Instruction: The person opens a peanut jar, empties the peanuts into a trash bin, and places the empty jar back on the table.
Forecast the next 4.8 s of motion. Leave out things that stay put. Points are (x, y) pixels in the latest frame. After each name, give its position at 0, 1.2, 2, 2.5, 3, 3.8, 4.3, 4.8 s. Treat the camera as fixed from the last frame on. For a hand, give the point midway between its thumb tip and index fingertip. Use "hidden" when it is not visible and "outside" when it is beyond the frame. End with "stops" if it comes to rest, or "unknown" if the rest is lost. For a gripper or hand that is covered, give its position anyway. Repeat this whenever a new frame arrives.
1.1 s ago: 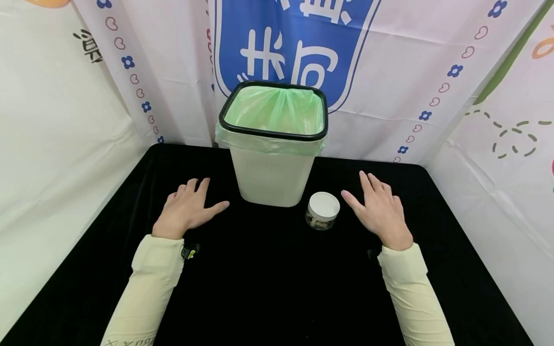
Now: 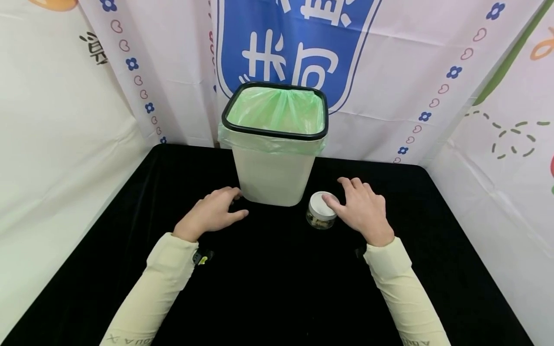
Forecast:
clear plastic peanut jar: (320, 220) (320, 220) (315, 220) (310, 218) (307, 213) (301, 209) (298, 208) (295, 210)
white round jar lid: (324, 204) (324, 204) (321, 203) (318, 201) (312, 199) (304, 196) (300, 195) (297, 197)
left hand: (238, 203) (297, 215) (305, 213) (308, 213) (314, 207) (308, 202) (306, 202) (303, 205)
right hand: (324, 188) (306, 196) (305, 201) (302, 200) (297, 197) (291, 195) (286, 195) (281, 195)

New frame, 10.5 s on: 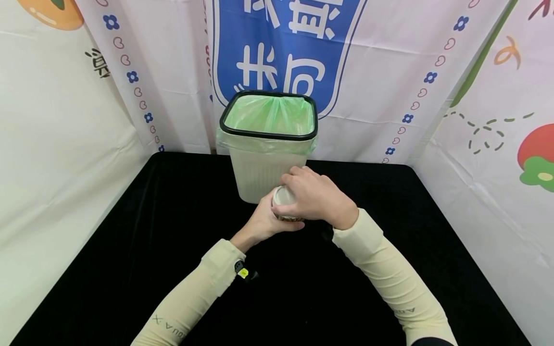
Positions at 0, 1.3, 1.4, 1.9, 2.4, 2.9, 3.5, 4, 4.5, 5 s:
clear plastic peanut jar: (287, 212) (287, 213) (286, 213) (285, 212) (285, 213) (286, 213) (285, 208) (280, 205) (276, 202) (272, 200)
white round jar lid: (287, 199) (287, 198) (287, 198) (286, 197) (285, 197) (286, 195) (294, 185) (305, 179) (309, 186) (309, 197)
left hand: (292, 202) (293, 204) (292, 203) (290, 203) (291, 201) (290, 202) (288, 205) (282, 206) (278, 204) (274, 202)
right hand: (270, 198) (271, 192) (271, 195) (271, 197) (267, 200) (267, 199) (276, 190) (289, 182) (293, 187) (293, 199)

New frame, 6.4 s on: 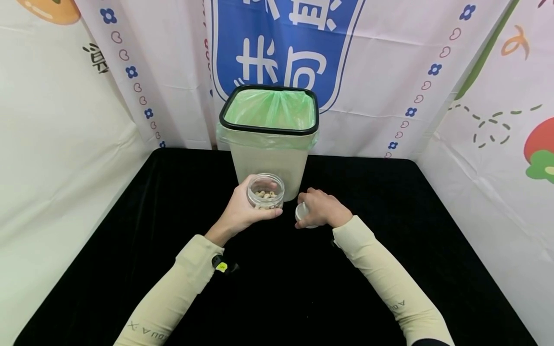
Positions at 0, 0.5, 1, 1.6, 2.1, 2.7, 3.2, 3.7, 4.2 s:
clear plastic peanut jar: (266, 192) (262, 191) (258, 189) (248, 186) (241, 184) (231, 181) (223, 179) (214, 174) (203, 168)
left hand: (269, 194) (265, 193) (262, 191) (253, 189) (246, 187) (236, 183) (228, 182) (219, 176) (209, 169)
right hand: (290, 216) (289, 219) (288, 219) (287, 218) (290, 206) (300, 184) (306, 170) (313, 156) (317, 141)

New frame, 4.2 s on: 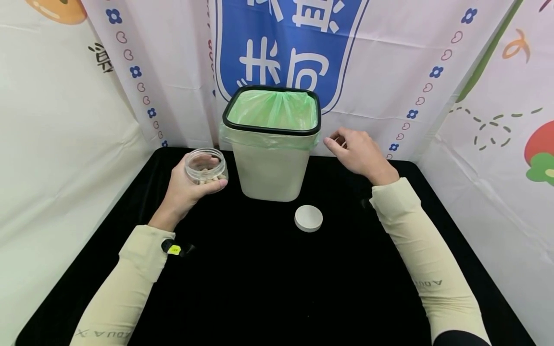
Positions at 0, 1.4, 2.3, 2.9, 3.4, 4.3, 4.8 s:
clear plastic peanut jar: (206, 167) (189, 149) (189, 134) (196, 122) (197, 114) (205, 100) (207, 91)
left hand: (211, 169) (195, 150) (196, 138) (203, 126) (204, 118) (210, 105) (211, 97)
right hand: (319, 142) (311, 122) stops

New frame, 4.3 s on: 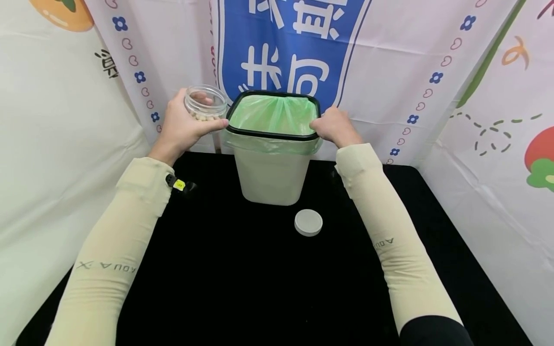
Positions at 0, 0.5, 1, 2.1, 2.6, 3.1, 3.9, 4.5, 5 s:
clear plastic peanut jar: (206, 105) (208, 96) (211, 91) (222, 89) (228, 89) (228, 88) (233, 89) (237, 91) (238, 92)
left hand: (211, 110) (212, 102) (213, 96) (219, 93) (222, 94) (222, 93) stops

